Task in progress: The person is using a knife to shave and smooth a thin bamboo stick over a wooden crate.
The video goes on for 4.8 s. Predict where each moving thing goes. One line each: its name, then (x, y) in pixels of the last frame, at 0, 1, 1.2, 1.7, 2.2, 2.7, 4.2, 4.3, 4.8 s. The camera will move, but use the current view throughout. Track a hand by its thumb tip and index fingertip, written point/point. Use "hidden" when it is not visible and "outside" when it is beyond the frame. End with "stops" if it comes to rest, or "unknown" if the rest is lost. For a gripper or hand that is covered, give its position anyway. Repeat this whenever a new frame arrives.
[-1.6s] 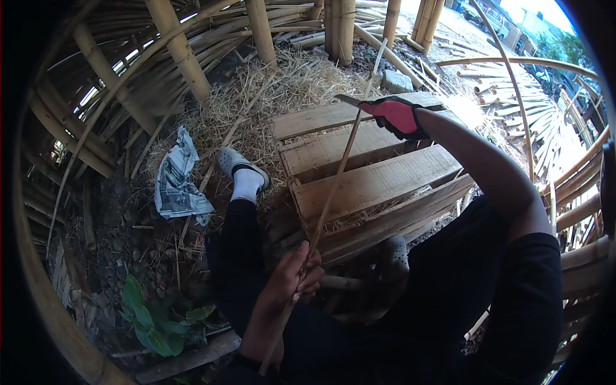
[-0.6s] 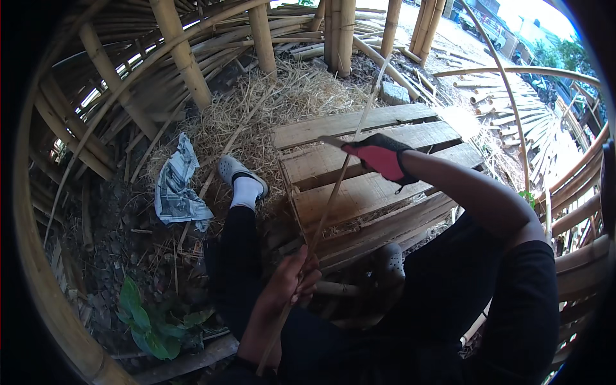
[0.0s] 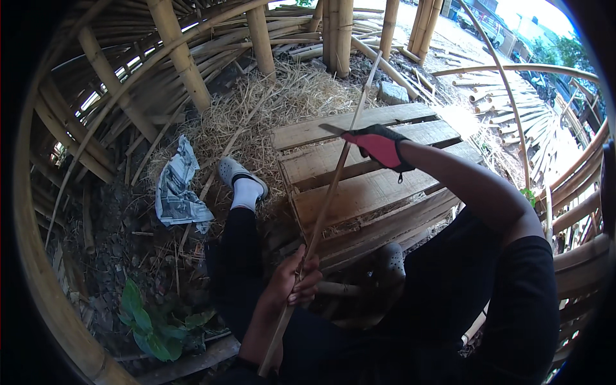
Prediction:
thin bamboo stick: (330, 193) (333, 194) (326, 196) (326, 198) (333, 194) (332, 195) (334, 192) (334, 191) (335, 206)
small knife: (342, 133) (335, 145) (321, 165) (319, 175) (336, 147) (326, 163) (312, 209) (309, 220) (326, 218)
right hand: (343, 137)/(354, 153) (335, 144)/(346, 159) (324, 162)/(341, 179) (322, 177)/(339, 188) (336, 147)/(353, 172) (330, 157)/(351, 182) (325, 210)/(345, 225) (323, 214)/(342, 225) (341, 198)/(333, 191)

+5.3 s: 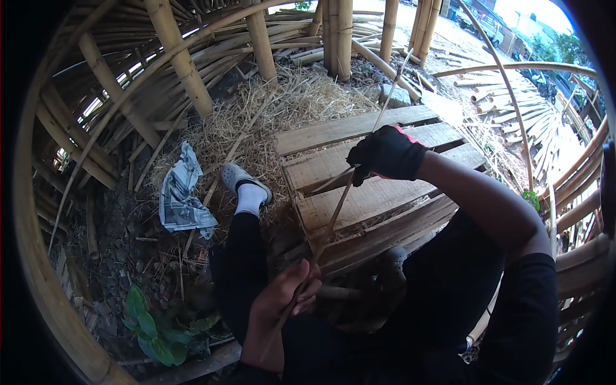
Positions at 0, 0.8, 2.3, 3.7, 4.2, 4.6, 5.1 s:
small knife: (345, 173) (332, 180) (326, 219) (324, 224) (326, 226) (322, 234) (342, 246)
left hand: (303, 255)/(310, 281) (297, 254)/(309, 278) (305, 256)/(315, 277) (316, 259)/(332, 277) (318, 261)/(331, 282) (325, 266)/(332, 278) (314, 258)/(327, 275)
right hand: (361, 173)/(352, 156) (340, 179)/(351, 192) (340, 199)/(353, 213) (330, 209)/(362, 226) (331, 208)/(352, 231) (325, 211)/(347, 238) (346, 235)/(364, 218)

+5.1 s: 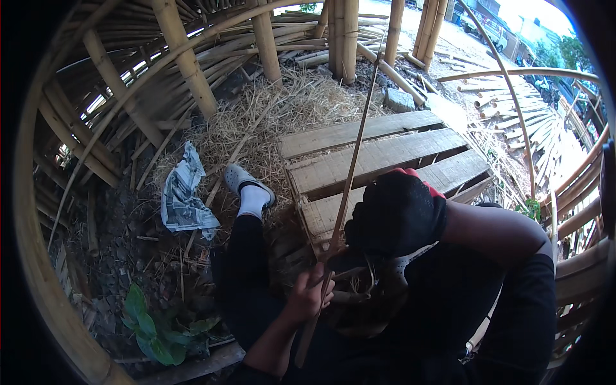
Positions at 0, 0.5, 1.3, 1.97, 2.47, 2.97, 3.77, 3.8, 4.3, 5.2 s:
thin bamboo stick: (346, 193) (348, 191) (352, 211) (340, 247) (349, 223) (350, 217) (346, 225) (347, 224) (347, 226) (331, 215)
small knife: (348, 250) (359, 145) (352, 191) (334, 243) (373, 152) (384, 139) (384, 150) (385, 150) (366, 173) (365, 133)
left hand: (318, 261)/(331, 279) (313, 253)/(321, 275) (299, 261)/(303, 284) (305, 271)/(324, 283) (306, 266)/(303, 287) (306, 262)/(306, 285) (310, 261)/(310, 284) (310, 261)/(310, 284) (309, 263)/(307, 287) (284, 262)/(296, 281)
right hand: (353, 239)/(372, 222) (344, 154)/(354, 118) (369, 185)/(367, 176) (349, 242)/(346, 228) (387, 157)/(392, 162) (386, 139)/(400, 155) (386, 150)/(398, 166) (386, 150)/(398, 166) (372, 171)/(397, 189) (379, 139)/(384, 140)

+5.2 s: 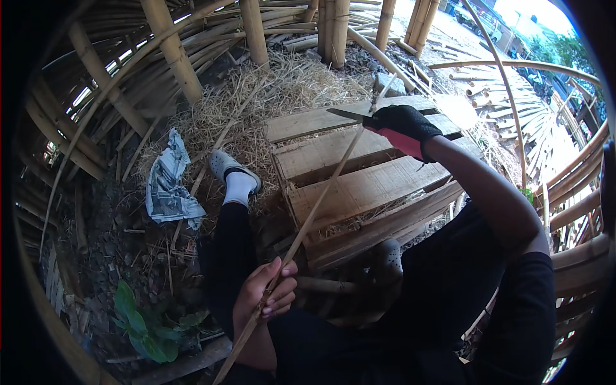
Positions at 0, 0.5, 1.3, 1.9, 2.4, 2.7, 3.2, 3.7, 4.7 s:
thin bamboo stick: (320, 202) (309, 201) (302, 174) (299, 177) (311, 180) (323, 188) (316, 199) (314, 212) (314, 206)
small knife: (355, 116) (331, 114) hidden hidden hidden hidden (323, 121) (314, 154) (318, 124)
left hand: (271, 253)/(284, 273) (268, 252)/(275, 268) (373, 324)/(359, 332) (223, 201)/(231, 219) (299, 224)/(312, 239) (301, 244)/(312, 263) (299, 252)/(308, 275) (297, 246)/(309, 274) (292, 248)/(299, 277)
right hand: (370, 122)/(375, 123) (336, 122)/(338, 101) (348, 97)/(337, 95) (332, 118)/(326, 113) (321, 152)/(310, 143) (328, 162)/(324, 149) (336, 122)/(341, 131) (325, 155)/(341, 170) (326, 127)/(339, 139)

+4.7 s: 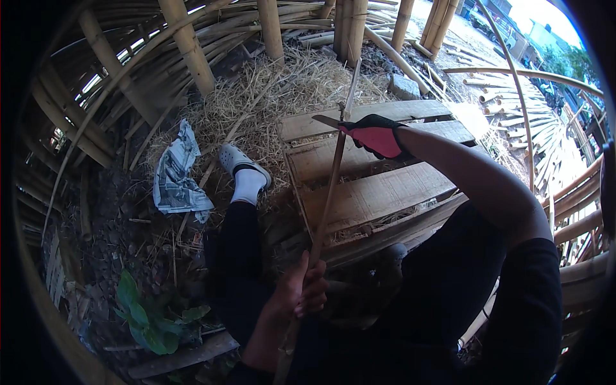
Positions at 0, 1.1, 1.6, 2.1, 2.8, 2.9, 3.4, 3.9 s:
small knife: (335, 123) (337, 120) (342, 118) (331, 144) (337, 140) (313, 184) (312, 184) (309, 172)
left hand: (303, 248)/(308, 278) (305, 245)/(315, 274) (309, 246)/(316, 274) (306, 245)/(315, 273) (310, 245)/(318, 273) (305, 246)/(315, 273) (304, 246)/(312, 272) (314, 254)/(329, 273)
right hand: (342, 127)/(354, 140) (348, 129)/(356, 142) (353, 125)/(361, 138) (342, 149)/(353, 160) (345, 143)/(355, 162) (324, 185)/(346, 201) (330, 187)/(347, 194) (321, 180)/(331, 189)

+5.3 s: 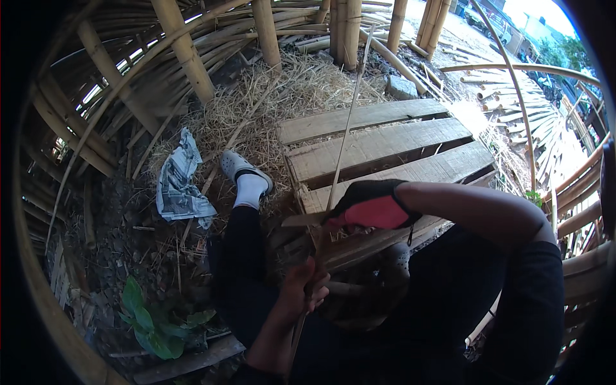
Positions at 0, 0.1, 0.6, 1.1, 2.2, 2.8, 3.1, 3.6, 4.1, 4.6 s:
small knife: (312, 219) (329, 155) (322, 162) (333, 130) (333, 146) (333, 145) (325, 157) (307, 230) (326, 190) (334, 118)
left hand: (304, 250)/(314, 276) (309, 251)/(317, 278) (304, 250)/(313, 277) (306, 248)/(314, 277) (305, 256)/(315, 282) (309, 255)/(318, 282) (307, 256)/(316, 281) (306, 251)/(316, 276) (309, 253)/(327, 276) (309, 250)/(323, 276)
right hand: (326, 214)/(343, 221) (337, 160)/(346, 178) (330, 166)/(356, 175) (337, 136)/(352, 152) (335, 149)/(359, 170) (339, 151)/(355, 166) (329, 163)/(345, 179) (322, 220)/(333, 220) (337, 202)/(336, 181) (349, 129)/(356, 124)

